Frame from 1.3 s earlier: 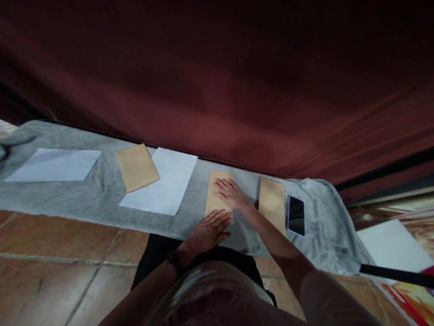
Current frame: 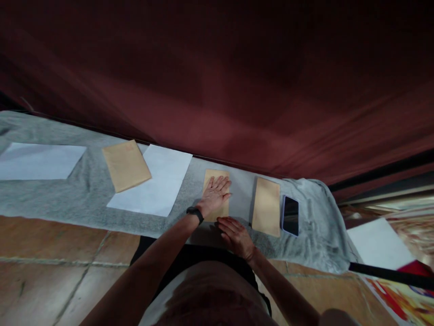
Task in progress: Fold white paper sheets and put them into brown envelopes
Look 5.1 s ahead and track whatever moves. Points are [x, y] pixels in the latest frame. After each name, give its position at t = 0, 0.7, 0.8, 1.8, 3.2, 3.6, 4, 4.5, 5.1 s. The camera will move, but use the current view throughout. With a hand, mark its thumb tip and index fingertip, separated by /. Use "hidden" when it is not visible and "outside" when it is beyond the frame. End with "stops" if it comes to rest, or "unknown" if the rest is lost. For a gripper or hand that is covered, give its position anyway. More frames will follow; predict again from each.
left hand: [230, 195]/[231, 182] [222, 207]/[218, 189] [221, 210]/[218, 193] [216, 247]/[220, 221] [206, 240]/[211, 223] [205, 239]/[210, 224] [205, 236]/[210, 223] [203, 222]/[213, 217] [213, 215]/[218, 208]
right hand: [222, 235]/[216, 228] [223, 233]/[216, 228] [223, 234]/[216, 228] [223, 235]/[217, 222] [221, 220]/[221, 207] [218, 194]/[222, 183] [217, 223]/[219, 208] [221, 221]/[226, 207] [238, 208]/[236, 198]

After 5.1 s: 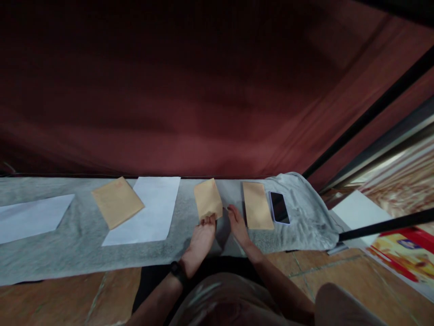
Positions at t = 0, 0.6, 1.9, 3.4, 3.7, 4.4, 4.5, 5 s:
brown envelope: [208, 199] [204, 209] [204, 207] [259, 203] stops
white paper sheet: [147, 209] [147, 209] [147, 209] [147, 209] [147, 209] [155, 212] [172, 212] [207, 205]
left hand: [209, 225]/[213, 219] [207, 228]/[210, 231] [203, 226]/[195, 214] [212, 233]/[215, 229] [190, 228]/[190, 219] [177, 234]/[184, 225] [193, 236]/[200, 226] [222, 243]/[224, 242]
right hand: [231, 213]/[228, 205] [213, 243]/[208, 229] [213, 237]/[215, 221] [258, 222]/[257, 228] unknown

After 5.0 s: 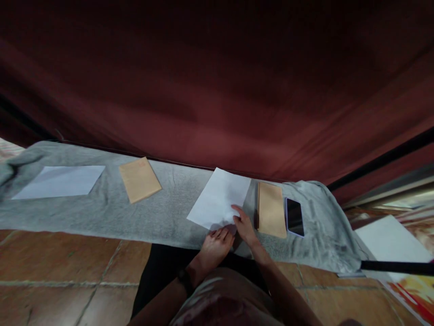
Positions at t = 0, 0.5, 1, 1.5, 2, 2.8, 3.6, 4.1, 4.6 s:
left hand: [229, 239]/[231, 238] [201, 219]/[198, 209] [204, 221]/[203, 210] [218, 205]/[218, 194] [212, 189]/[213, 180] [207, 204]/[204, 191] [200, 221]/[197, 207] [215, 235]/[218, 219] [212, 240]/[211, 221]
right hand: [235, 218]/[230, 208] [234, 218]/[227, 210] [234, 219]/[226, 213] [229, 208]/[229, 198] [216, 187]/[216, 180] [223, 191]/[226, 183] [227, 221]/[232, 207] [222, 232]/[223, 216] [228, 240]/[231, 222]

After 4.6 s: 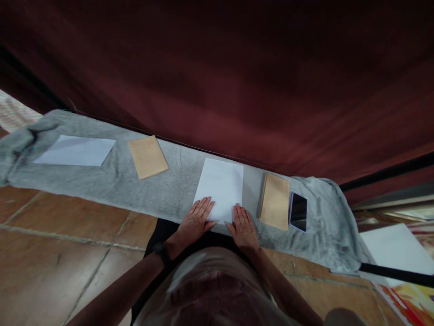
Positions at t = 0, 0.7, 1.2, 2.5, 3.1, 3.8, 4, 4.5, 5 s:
left hand: [214, 222]/[215, 204] [214, 224]/[216, 208] [208, 221]/[215, 210] [193, 215]/[202, 210] [196, 222]/[208, 213] [227, 188]/[223, 177] [226, 183]/[224, 173] [220, 175]/[217, 165] [213, 175]/[209, 165]
right hand: [229, 224]/[234, 208] [231, 232]/[234, 216] [239, 232]/[236, 217] [244, 218]/[234, 209] [223, 197]/[223, 187] [223, 187]/[224, 177] [225, 184]/[225, 174] [227, 178]/[232, 170] [233, 180]/[240, 173]

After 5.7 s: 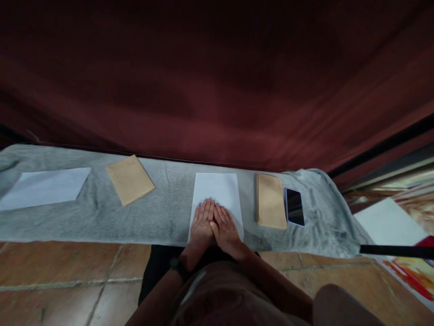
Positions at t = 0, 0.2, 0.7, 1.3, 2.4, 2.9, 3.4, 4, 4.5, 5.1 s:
left hand: [211, 219]/[212, 204] [213, 223]/[212, 207] [205, 223]/[201, 206] [211, 243]/[218, 231] [216, 227]/[213, 211] [208, 223]/[201, 207] [227, 219]/[225, 202] [220, 218]/[221, 203] [223, 219]/[222, 203] [216, 216]/[210, 201]
right hand: [214, 223]/[214, 209] [216, 226]/[218, 210] [227, 225]/[231, 209] [229, 225]/[234, 209] [219, 223]/[217, 209] [230, 222]/[235, 206] [236, 232]/[242, 216] [224, 224]/[225, 210] [226, 218]/[228, 204] [230, 217]/[233, 203]

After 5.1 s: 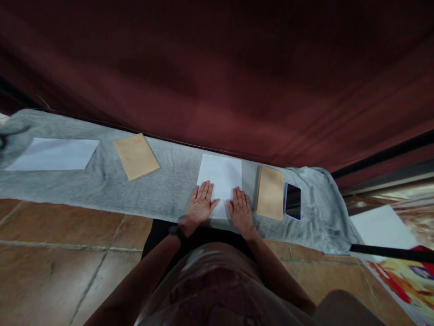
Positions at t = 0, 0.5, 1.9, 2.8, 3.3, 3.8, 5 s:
white paper sheet: [220, 185] [220, 185] [220, 186] [219, 186] [218, 195] [219, 182] [217, 185]
left hand: [217, 201]/[212, 186] [205, 200]/[200, 185] [204, 224]/[205, 207] [200, 213]/[203, 210] [196, 196]/[194, 193] [197, 186]/[198, 186] [197, 188]/[196, 182]
right hand: [229, 203]/[234, 190] [232, 208]/[238, 194] [238, 233]/[239, 215] [243, 220]/[238, 212] [246, 200]/[241, 200] [244, 179]/[239, 183] [220, 189]/[219, 180]

